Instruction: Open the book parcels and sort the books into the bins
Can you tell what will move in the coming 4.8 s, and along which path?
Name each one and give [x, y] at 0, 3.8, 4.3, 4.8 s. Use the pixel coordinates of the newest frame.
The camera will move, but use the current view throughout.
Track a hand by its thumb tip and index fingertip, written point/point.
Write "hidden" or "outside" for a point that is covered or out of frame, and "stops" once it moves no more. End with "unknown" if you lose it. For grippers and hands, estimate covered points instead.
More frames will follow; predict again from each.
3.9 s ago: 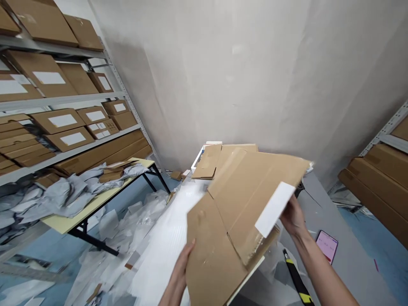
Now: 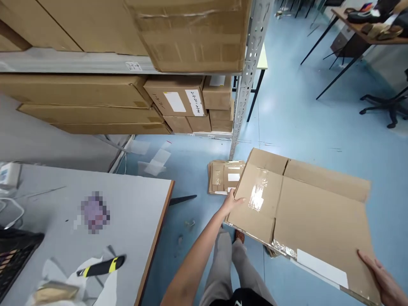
brown cardboard box: [303, 221] hidden hidden [235, 185]
bundle of small flattened cartons: [226, 177] [221, 198] [216, 205] [216, 205]
left hand: [247, 200]/[238, 192] [208, 198]/[210, 201] [195, 198]/[195, 199] [211, 183]/[210, 182]

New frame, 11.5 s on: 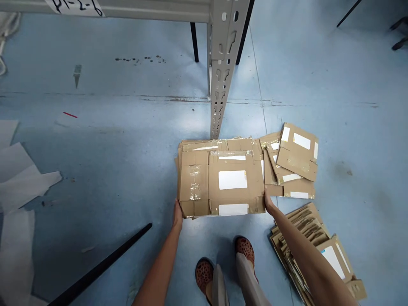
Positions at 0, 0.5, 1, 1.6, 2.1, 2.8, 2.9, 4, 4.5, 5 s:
right hand: [266, 185]/[257, 186] [272, 204]/[263, 207] outside/[266, 290] unknown

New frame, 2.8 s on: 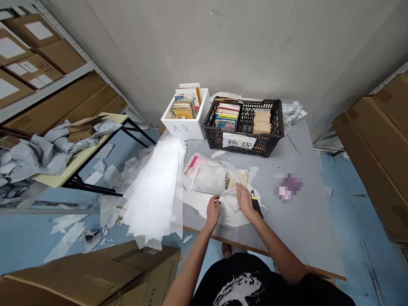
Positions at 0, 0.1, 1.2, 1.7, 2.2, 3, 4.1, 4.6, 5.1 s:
large white foam sheet: [232, 200] [233, 200] [250, 121] [179, 148] [143, 159] [144, 185] [152, 195] [149, 198] [152, 199]
left hand: [217, 200]/[220, 197] [217, 198]/[220, 195] [237, 176]/[238, 166] [178, 204]/[179, 192] [134, 207]/[133, 207] [127, 214]/[128, 225] [129, 214]/[140, 219] [139, 219]/[142, 214] [142, 222]/[140, 227]
right hand: [236, 188]/[233, 184] [239, 186]/[234, 182] [274, 146]/[267, 137] [163, 148]/[165, 150] [132, 137]/[134, 140] [173, 156]/[173, 156] [176, 166]/[179, 163] [171, 165]/[174, 162] [167, 167]/[169, 163]

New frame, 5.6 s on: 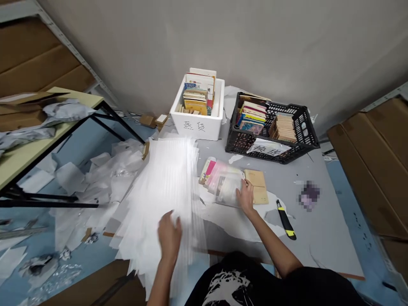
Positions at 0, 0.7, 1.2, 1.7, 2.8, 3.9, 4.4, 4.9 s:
white foam book wrapper: [228, 189] [235, 187] [231, 180] [219, 250] [202, 239] stops
black book with colorful cover: hidden hidden hidden [233, 210] [237, 212] [227, 203] stops
left hand: [177, 218]/[173, 211] [225, 181]/[224, 186] [226, 197]/[220, 203] unknown
right hand: [236, 190]/[238, 180] [249, 197]/[247, 198] [256, 218]/[252, 216] [251, 220]/[246, 219] [263, 178]/[257, 173] [310, 210]/[307, 201] [311, 210]/[308, 202] [308, 207]/[307, 199]

